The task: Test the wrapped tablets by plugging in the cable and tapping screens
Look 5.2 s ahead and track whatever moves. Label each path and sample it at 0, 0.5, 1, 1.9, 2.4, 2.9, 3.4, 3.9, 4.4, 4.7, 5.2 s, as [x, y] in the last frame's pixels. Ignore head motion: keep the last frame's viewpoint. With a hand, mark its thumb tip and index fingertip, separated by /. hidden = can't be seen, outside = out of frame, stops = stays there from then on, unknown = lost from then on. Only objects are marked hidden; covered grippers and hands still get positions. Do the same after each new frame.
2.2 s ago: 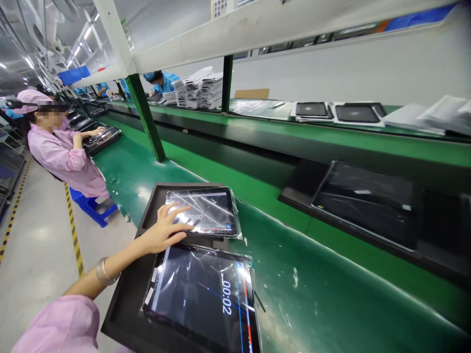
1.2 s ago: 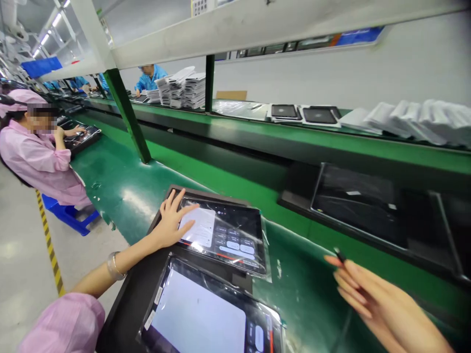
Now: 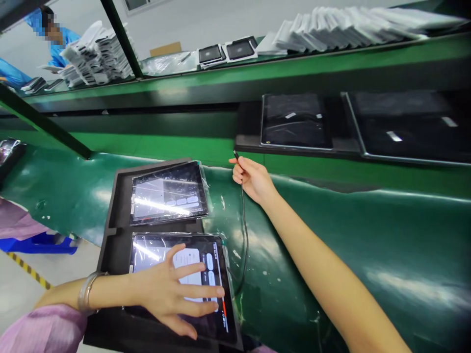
black cable: [245, 227] [245, 226] [245, 226] [246, 228] [247, 229] [243, 224] [234, 223] [235, 214] [255, 219] [276, 278] [273, 292]
left hand: [194, 338]/[214, 308] [163, 217]/[171, 201] [166, 217]/[173, 201] [190, 231]/[198, 211] [197, 277]/[210, 262] [145, 197]/[141, 181] [136, 191]/[135, 187] [203, 190]/[196, 157] [214, 195]/[212, 171] [175, 201]/[173, 179] [127, 264]/[126, 247]
right hand: [239, 159]/[232, 162] [238, 159]/[230, 162] [237, 160]/[230, 162] [236, 160]/[230, 163] [230, 162]/[225, 169] [208, 171]/[210, 181] [201, 168]/[210, 181] [198, 168]/[212, 180] [228, 167]/[243, 178] [238, 250]/[247, 267] [227, 258]/[242, 277]

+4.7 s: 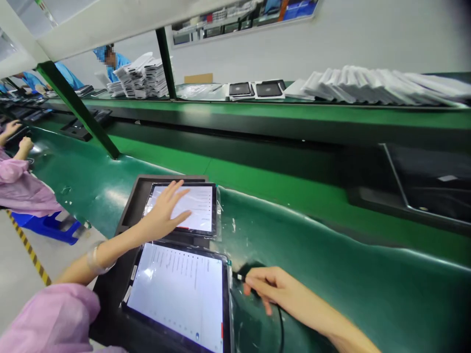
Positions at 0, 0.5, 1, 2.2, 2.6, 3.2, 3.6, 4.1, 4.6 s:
black cable: [280, 314] [275, 328] [268, 316] hidden [247, 250] [247, 257] [247, 266] [245, 257] [245, 256]
left hand: [190, 212]/[191, 192] [132, 262]/[133, 247] [150, 259]/[150, 234] [201, 261]/[213, 237] [176, 191]/[181, 182] [171, 211]/[182, 207] [177, 261]/[191, 242] [140, 275]/[148, 218] [144, 220]/[145, 201]
right hand: [244, 275]/[249, 297] [231, 280]/[243, 306] [239, 265]/[236, 276] unknown

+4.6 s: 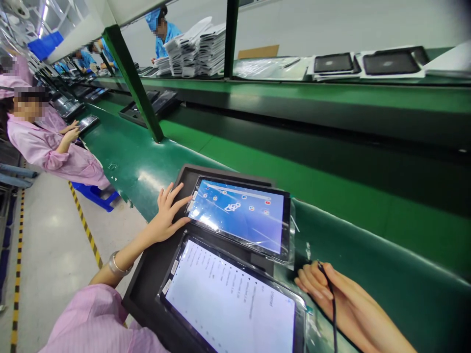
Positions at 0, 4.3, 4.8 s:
left hand: [187, 216]/[191, 196] [213, 142]/[214, 130] [184, 140]/[184, 137]

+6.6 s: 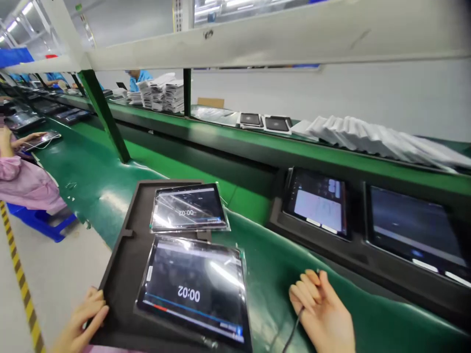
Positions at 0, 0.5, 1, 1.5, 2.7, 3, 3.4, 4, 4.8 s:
black cable: [296, 326] [294, 313] [285, 305] [266, 306] [262, 319] stops
black foam tray: [173, 260] [155, 266] [157, 260] [166, 264] stops
plastic-wrapped tablet: [189, 208] [200, 226] stops
plastic-wrapped tablet: [195, 288] [180, 306] stops
left hand: [101, 313]/[114, 313] [170, 262]/[179, 220] [151, 188]/[150, 172] [185, 236]/[197, 228] [187, 291]/[203, 251] [191, 254]/[198, 235] outside/[226, 305] outside/[236, 318] [214, 293]/[211, 262]
right hand: [317, 271]/[318, 288] [308, 265]/[309, 282] [297, 261]/[297, 275] [277, 260]/[268, 253] stops

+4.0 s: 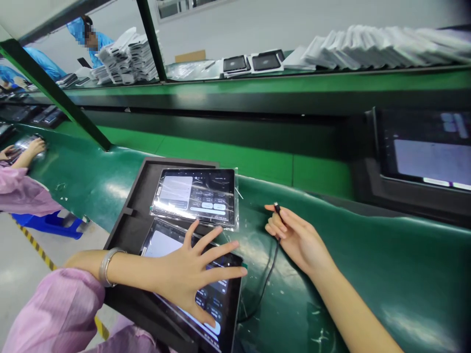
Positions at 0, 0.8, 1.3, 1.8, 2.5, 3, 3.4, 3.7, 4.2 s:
black cable: [271, 265] [272, 265] [270, 265] [270, 269] [278, 264] [256, 242] [256, 246] [256, 236] [258, 231]
left hand: [213, 330]/[244, 270] [220, 254]/[214, 227] [199, 324]/[221, 342] [188, 343]/[204, 346] [169, 180]/[170, 166] [172, 179]/[168, 164] [172, 180]/[159, 160] [173, 180]/[168, 162] [193, 178]/[198, 170]
right hand: [279, 210]/[267, 206] [279, 210]/[266, 206] [277, 211]/[266, 207] [276, 212]/[265, 207] [274, 213]/[274, 220] [253, 197]/[254, 199] [253, 202]/[256, 209] [257, 197]/[259, 204] [260, 196]/[258, 202]

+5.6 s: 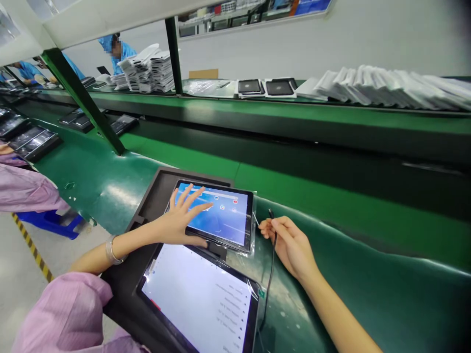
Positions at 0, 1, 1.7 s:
left hand: [207, 244]/[213, 205] [176, 250]/[179, 211] [173, 199]/[177, 186]

